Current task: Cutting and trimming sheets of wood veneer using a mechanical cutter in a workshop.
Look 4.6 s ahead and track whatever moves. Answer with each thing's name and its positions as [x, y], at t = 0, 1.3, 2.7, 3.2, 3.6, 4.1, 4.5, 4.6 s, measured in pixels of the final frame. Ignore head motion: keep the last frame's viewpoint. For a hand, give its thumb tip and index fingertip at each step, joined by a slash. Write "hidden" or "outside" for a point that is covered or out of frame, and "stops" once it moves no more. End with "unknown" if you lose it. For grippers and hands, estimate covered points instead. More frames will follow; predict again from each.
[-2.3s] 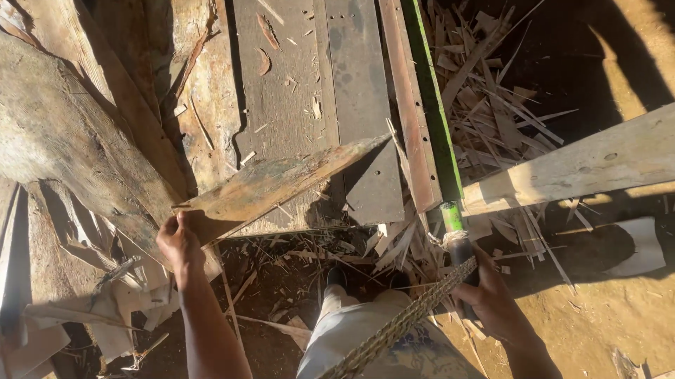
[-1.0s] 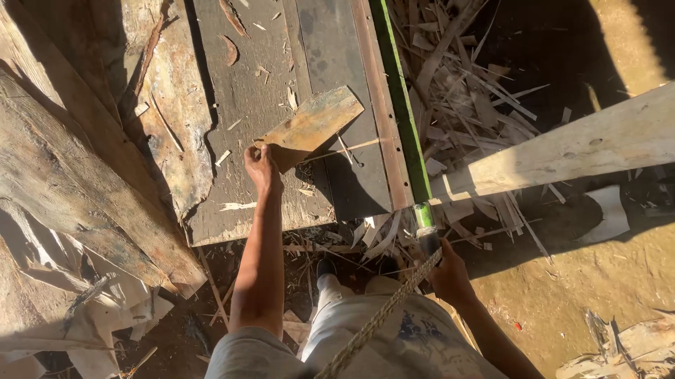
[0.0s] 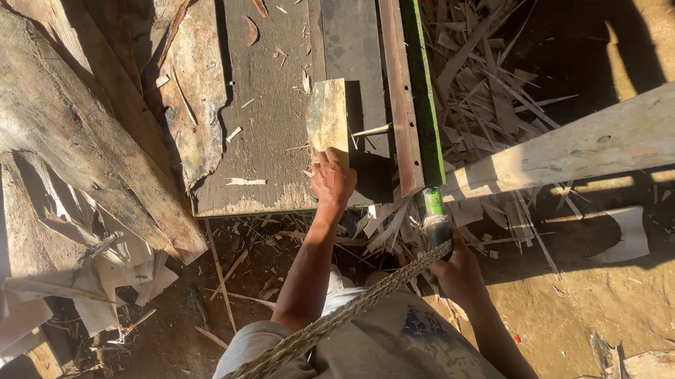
small veneer piece: [328, 118] [369, 95] hidden hidden hidden hidden hidden hidden
green cutter lever with blade: [412, 105] [420, 106] [411, 54] [396, 74] [398, 37] [379, 32] stops
long veneer sheet with knot: [74, 126] [74, 126] [74, 126] outside outside outside outside outside
left hand: [347, 168]/[326, 151] [361, 130]/[356, 128] [238, 243]/[226, 237] [202, 265]/[208, 262] [193, 269]/[195, 265] [191, 270]/[189, 275] [154, 273]/[169, 259] [100, 254]/[140, 236]
right hand: [422, 254]/[432, 232] [430, 250]/[440, 226] [432, 244]/[442, 230] [421, 264]/[426, 248] [447, 244]/[425, 233] [196, 267]/[211, 232] [196, 246]/[197, 234] [186, 264]/[186, 246]

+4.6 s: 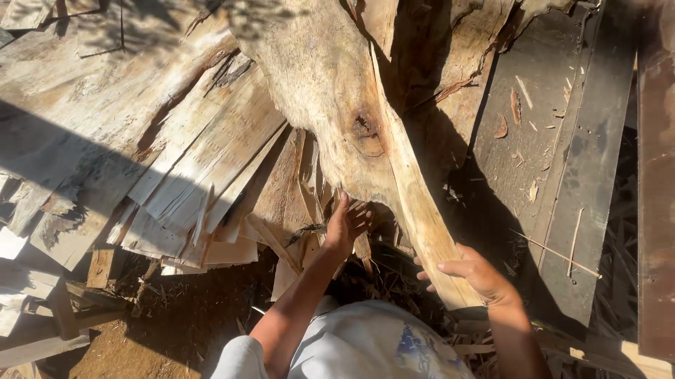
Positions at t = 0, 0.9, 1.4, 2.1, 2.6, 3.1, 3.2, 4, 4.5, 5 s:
green cutter lever with blade: [658, 200] [658, 200] [658, 200] [658, 200] [658, 200] [638, 260] [640, 260] outside outside outside
long veneer sheet with knot: [332, 95] [436, 133] [593, 212] [629, 217] [610, 214] [585, 208] [585, 206] outside stops
left hand: [346, 198]/[353, 201] [433, 223]/[434, 221] [506, 266]/[508, 270] [532, 287]/[525, 283] [530, 285]/[509, 279] [532, 269]/[519, 267] [536, 263]/[525, 261] outside outside outside
right hand: [440, 266]/[425, 247] outside outside outside outside outside outside outside outside outside

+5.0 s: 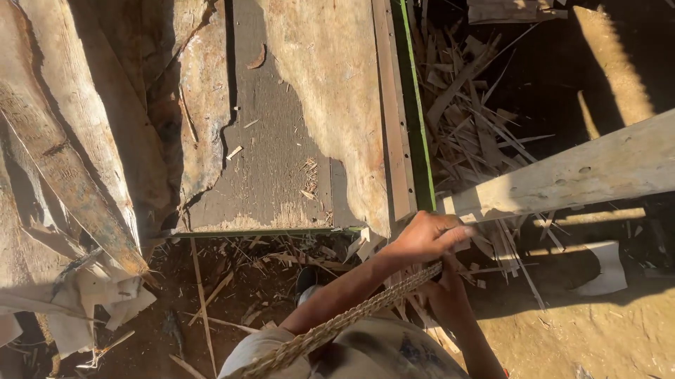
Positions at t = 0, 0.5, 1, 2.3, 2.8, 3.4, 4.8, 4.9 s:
long veneer sheet with knot: [332, 89] [336, 100] [330, 95] [269, 95] [289, 147] [266, 149] [218, 140] [216, 143]
left hand: [463, 232]/[447, 238] [365, 207]/[357, 228] [350, 199]/[343, 198] [243, 230]/[240, 203] [233, 319]/[237, 291] [221, 321]/[225, 295] [214, 211]/[212, 214] [214, 213]/[211, 216]
right hand: [419, 276]/[427, 251] [456, 264]/[436, 255] [391, 222]/[396, 217] [322, 218]/[334, 187] [348, 53]/[365, 7] [289, 104]/[297, 117] [211, 203]/[231, 208] [222, 174]/[245, 185]

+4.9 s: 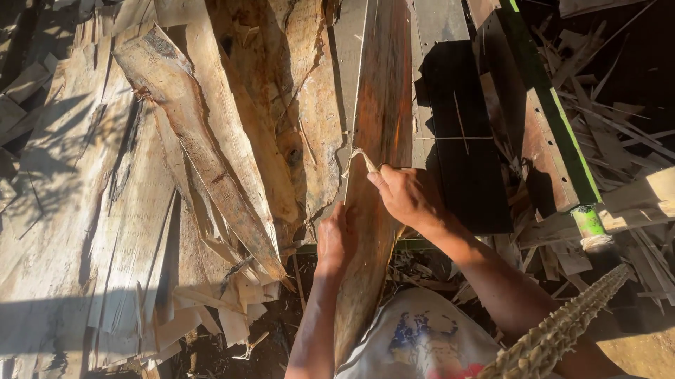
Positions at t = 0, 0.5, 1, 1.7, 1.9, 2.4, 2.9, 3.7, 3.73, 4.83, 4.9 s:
green cutter lever with blade: [536, 111] [536, 111] [536, 111] [536, 111] [536, 111] [536, 111] [604, 98] [602, 108] [601, 108] [614, 110] [612, 116]
long veneer sheet with knot: [380, 142] [419, 134] [368, 155] [309, 137] [340, 128] [415, 141] [451, 138] [460, 137] [459, 137] stops
left hand: [353, 209]/[349, 212] [356, 214]/[355, 212] [331, 180]/[330, 172] [256, 125]/[262, 131] [285, 110]/[287, 121] [386, 224]/[376, 213] [421, 228]/[398, 210] [424, 211]/[414, 186] [426, 210]/[414, 187] [431, 156]/[424, 156] [427, 155]/[420, 149]
right hand: [370, 172]/[387, 182] [361, 171]/[379, 181] [356, 291]/[354, 281] [366, 286]/[359, 269] [391, 247]/[383, 250] [436, 246]/[437, 231] [614, 248]/[575, 239] [595, 270]/[602, 246] [598, 270]/[603, 246] [589, 264]/[593, 258] [589, 263]/[593, 257]

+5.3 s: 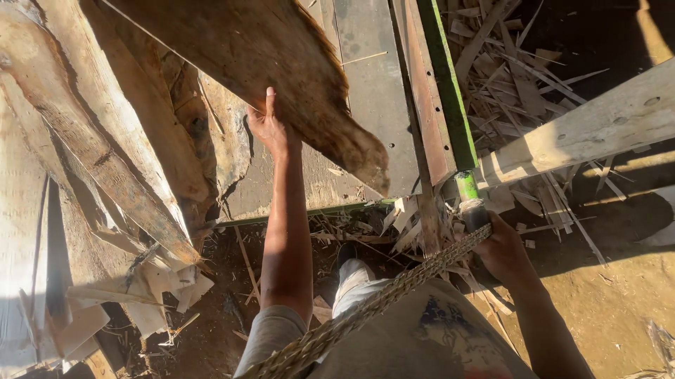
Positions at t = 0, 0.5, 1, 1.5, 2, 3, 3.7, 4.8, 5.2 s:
green cutter lever with blade: [436, 95] [444, 88] [432, 92] [431, 93] [454, 87] [437, 87] [424, 98] [400, 113] hidden
long veneer sheet with knot: [253, 58] [216, 168] [196, 157] [227, 128] [236, 128] [221, 146] [253, 172] outside outside
left hand: [273, 93]/[265, 87] [271, 171]/[282, 173] [241, 161]/[241, 160] [294, 139]/[296, 139] [289, 139]/[292, 138] [274, 177]/[274, 176] [306, 242]/[302, 242] [323, 298]/[297, 274] outside
right hand: [458, 234]/[468, 222] [464, 233]/[474, 223] [465, 235]/[478, 218] [457, 229]/[469, 210] [489, 229]/[500, 198] [464, 230]/[469, 223] [465, 230]/[465, 223] [404, 293]/[390, 282] [342, 343]/[324, 333]

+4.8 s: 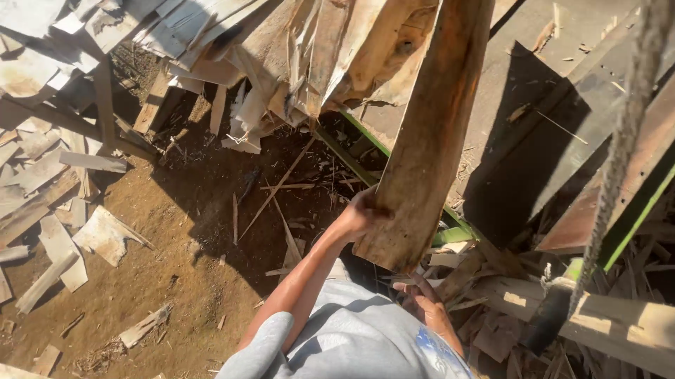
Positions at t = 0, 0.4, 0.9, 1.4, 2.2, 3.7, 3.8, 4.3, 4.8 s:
long veneer sheet with knot: [432, 126] [152, 86] hidden hidden hidden outside stops
wide ragged veneer sheets: hidden [63, 21] [63, 21] [63, 21] [63, 21] outside outside outside outside
left hand: [389, 216]/[393, 185] [293, 196]/[288, 174] [181, 126]/[185, 122] [309, 219]/[317, 214] [181, 134]/[186, 132] [187, 48]/[195, 56] [216, 53]/[229, 63] [204, 71]/[233, 90] [219, 69]/[233, 72]
right hand: [418, 284]/[412, 271] [361, 252]/[354, 235] [317, 220]/[305, 206] [344, 232]/[338, 230] [269, 106]/[276, 96] outside outside outside outside

